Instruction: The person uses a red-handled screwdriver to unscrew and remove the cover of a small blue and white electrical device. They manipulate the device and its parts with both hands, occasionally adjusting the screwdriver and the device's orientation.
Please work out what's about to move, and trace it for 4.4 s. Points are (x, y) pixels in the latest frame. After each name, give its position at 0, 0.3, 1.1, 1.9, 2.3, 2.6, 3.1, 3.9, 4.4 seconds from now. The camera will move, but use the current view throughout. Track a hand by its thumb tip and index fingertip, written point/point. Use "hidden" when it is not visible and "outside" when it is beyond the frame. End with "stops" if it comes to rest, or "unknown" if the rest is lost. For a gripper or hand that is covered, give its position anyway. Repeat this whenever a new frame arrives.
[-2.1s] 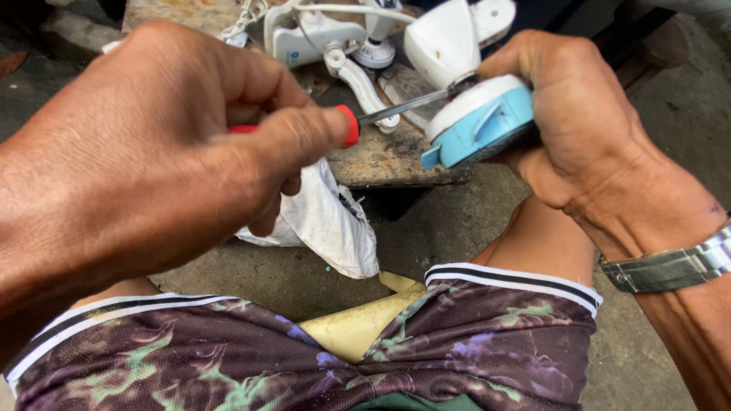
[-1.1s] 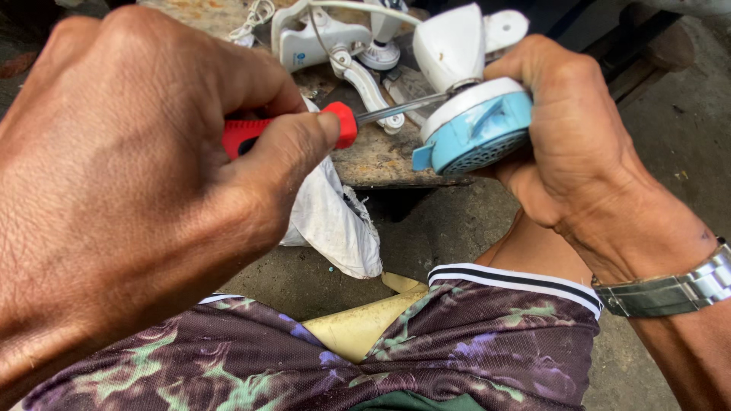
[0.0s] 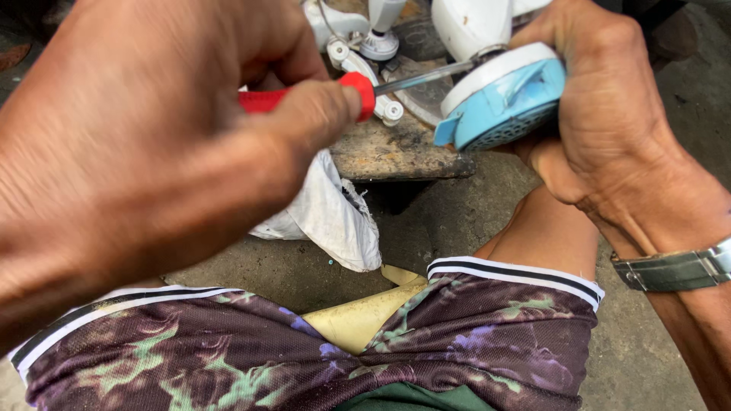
red-handled screwdriver: (358, 96) (340, 85) (339, 88) (335, 115) (331, 123) (323, 115) (309, 93) (320, 75) (325, 41)
blue and white fan motor unit: (493, 80) (480, 90) (480, 89) (467, 105) (460, 117) (459, 120) (456, 102) (436, 96) (421, 72)
left hand: (342, 100)/(300, 114) (330, 124)/(274, 114) (327, 133)/(275, 119) (308, 145)/(283, 114) (301, 118)/(251, 164) (315, 151)/(285, 87) (298, 124)/(271, 93) (297, 91)/(263, 71) (294, 53)/(264, 35)
right hand: (534, 32)/(480, 62) (518, 35)/(470, 61) (507, 41)/(455, 53) (491, 64)/(450, 78) (478, 83)/(438, 84) (475, 80)/(434, 92) (481, 67)/(450, 78) (455, 55)/(425, 50) (436, 41)/(415, 52)

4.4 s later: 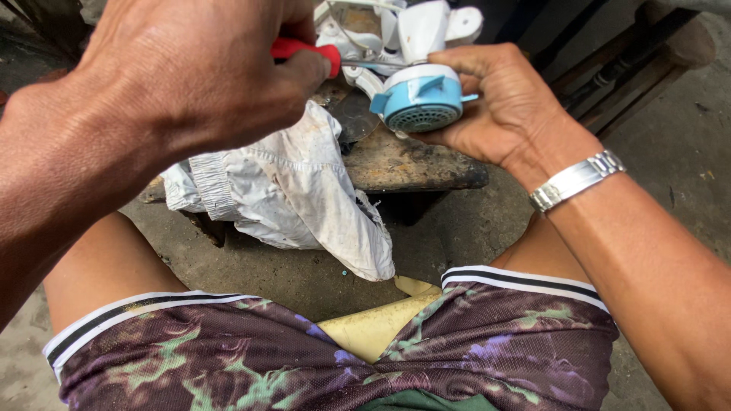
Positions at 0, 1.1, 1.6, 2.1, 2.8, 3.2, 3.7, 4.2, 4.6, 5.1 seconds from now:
red-handled screwdriver: (329, 59) (312, 103) (315, 101) (316, 107) (307, 83) (308, 91) (311, 99) (314, 102) (314, 98) (314, 91)
blue and white fan motor unit: (421, 85) (398, 116) (401, 115) (405, 119) (400, 110) (393, 112) (397, 119) (400, 122) (402, 117) (403, 117)
left hand: (300, 71)/(272, 55) (287, 109)/(277, 96) (294, 107)/(273, 90) (296, 115)/(278, 94) (291, 100)/(266, 95) (300, 107)/(279, 100) (298, 115)/(275, 111) (314, 122)/(290, 102) (303, 114)/(274, 109) (302, 110)/(274, 94)
right hand: (434, 55)/(415, 65) (402, 75)/(379, 88) (415, 73)/(385, 85) (419, 73)/(387, 89) (414, 61)/(384, 79) (411, 65)/(379, 84) (411, 71)/(378, 91) (412, 74)/(383, 93) (415, 67)/(386, 87) (416, 64)/(387, 85)

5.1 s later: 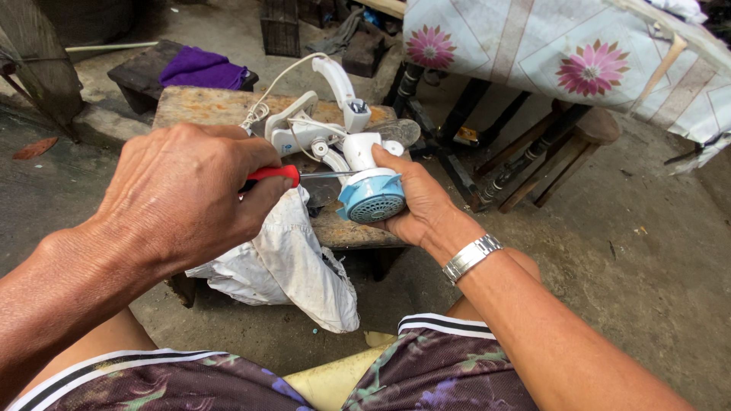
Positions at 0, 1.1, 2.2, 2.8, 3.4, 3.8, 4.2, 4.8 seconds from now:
red-handled screwdriver: (290, 175) (300, 171) (289, 194) (293, 188) (303, 184) (281, 176) (282, 176) (281, 169)
blue and white fan motor unit: (370, 185) (369, 187) (364, 191) (367, 188) (338, 193) (365, 177) (366, 172) (363, 168)
left hand: (279, 190)/(258, 176) (297, 174)/(272, 174) (289, 213)/(273, 196) (292, 207)/(278, 211) (298, 187)/(267, 207) (280, 181)/(261, 193) (284, 185)/(262, 186) (276, 177)/(258, 173)
right hand: (378, 145)/(356, 159) (368, 155)/(352, 164) (358, 169)/(350, 175) (359, 170)/(351, 177) (338, 169)/(329, 183) (364, 152)/(353, 162) (371, 149)/(358, 153) (372, 133)/(349, 145)

